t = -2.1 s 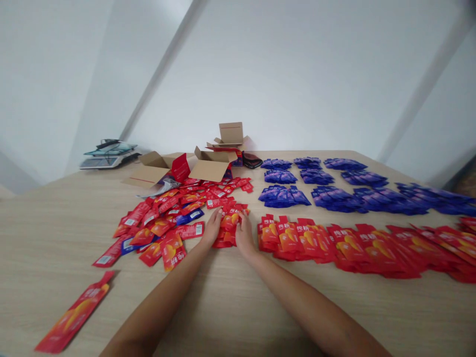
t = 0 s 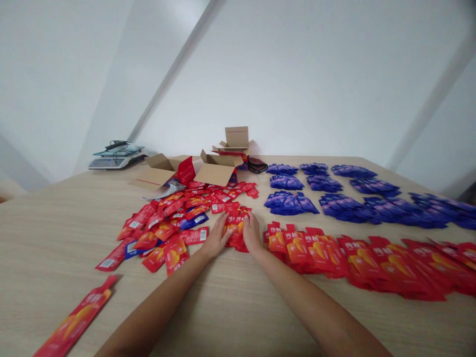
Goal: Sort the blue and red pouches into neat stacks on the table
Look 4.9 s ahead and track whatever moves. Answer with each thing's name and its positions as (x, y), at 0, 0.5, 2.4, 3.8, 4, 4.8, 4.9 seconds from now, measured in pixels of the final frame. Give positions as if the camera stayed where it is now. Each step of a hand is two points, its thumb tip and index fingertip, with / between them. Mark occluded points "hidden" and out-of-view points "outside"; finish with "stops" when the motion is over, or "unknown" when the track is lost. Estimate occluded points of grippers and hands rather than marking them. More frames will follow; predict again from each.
left hand: (230, 231)/(229, 215) (236, 220)/(234, 211) (237, 234)/(229, 218) (237, 211)/(239, 213) (237, 214)/(235, 213) (236, 219)/(232, 213) (235, 219)/(230, 214)
right hand: (248, 218)/(247, 211) (242, 221)/(245, 213) (233, 239)/(242, 217) (242, 219)/(249, 214) (243, 221)/(250, 214) (242, 226)/(251, 218) (245, 227)/(252, 217)

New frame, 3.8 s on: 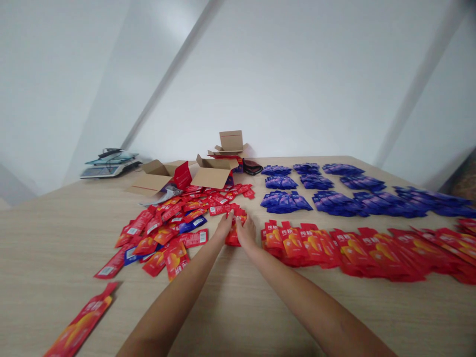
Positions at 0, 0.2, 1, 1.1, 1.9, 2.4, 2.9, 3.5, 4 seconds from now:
left hand: (235, 211)/(236, 214) (235, 214)/(232, 213) (234, 219)/(229, 214) (233, 220)/(227, 215) (240, 264)/(233, 227) (240, 247)/(232, 218) (218, 213)/(223, 213) (234, 224)/(229, 215) (227, 222)/(224, 217)
right hand: (240, 219)/(246, 214) (241, 221)/(247, 214) (239, 226)/(248, 217) (242, 227)/(249, 217) (244, 233)/(252, 221) (241, 223)/(248, 209) (238, 222)/(246, 213) (238, 227)/(244, 217) (244, 228)/(250, 218)

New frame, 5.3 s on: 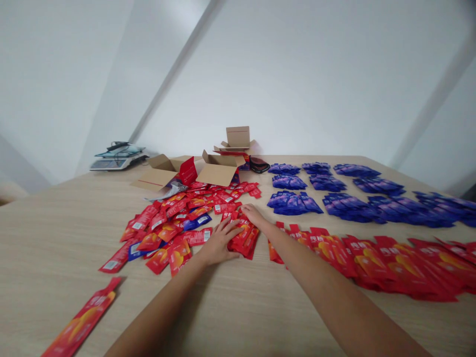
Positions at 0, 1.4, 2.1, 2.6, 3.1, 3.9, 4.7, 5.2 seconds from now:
left hand: (241, 257)/(245, 229) (228, 222)/(225, 212) (255, 269)/(252, 235) (255, 267)/(250, 235) (230, 226)/(224, 214) (222, 221)/(229, 219) (236, 247)/(229, 219) unknown
right hand: (243, 209)/(239, 210) (273, 248)/(270, 239) (265, 264)/(261, 244) (251, 244)/(256, 227) unknown

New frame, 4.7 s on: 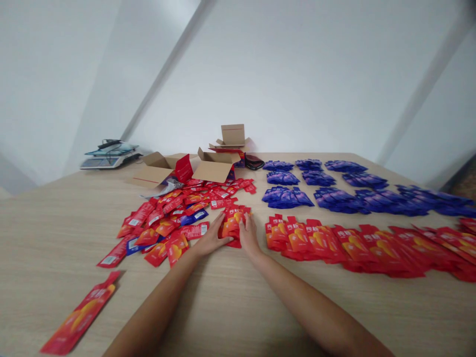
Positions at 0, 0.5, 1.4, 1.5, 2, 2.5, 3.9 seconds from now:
right hand: (242, 221)/(246, 214) (242, 218)/(245, 212) (248, 219)/(251, 211) (248, 220)/(252, 213) (243, 225)/(249, 215) (241, 228)/(249, 216) (251, 225)/(256, 212)

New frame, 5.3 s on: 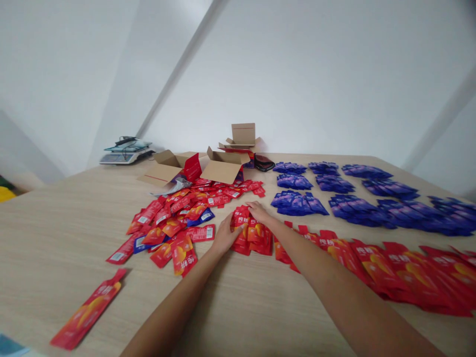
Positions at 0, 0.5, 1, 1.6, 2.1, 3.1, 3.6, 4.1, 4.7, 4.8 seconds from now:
bunch of red pouches: (251, 232) (251, 231) (248, 229) (250, 226) (242, 229) (243, 225) stops
left hand: (243, 226)/(236, 213) (240, 221)/(234, 211) (262, 255)/(264, 231) (261, 249)/(263, 228) (235, 241)/(237, 219) (231, 216)/(231, 216) (238, 215)/(234, 212) stops
right hand: (250, 208)/(246, 204) (272, 229)/(268, 222) (256, 218)/(261, 219) (259, 217)/(261, 215) (235, 209)/(238, 210) unknown

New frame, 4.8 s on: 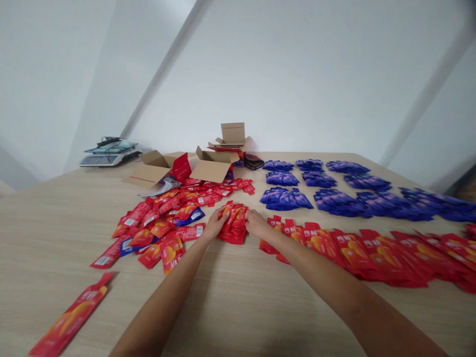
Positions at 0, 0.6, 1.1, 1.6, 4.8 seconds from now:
right hand: (250, 223)/(244, 220) (242, 254)/(228, 258) (243, 247)/(228, 249) (252, 220)/(250, 218) unknown

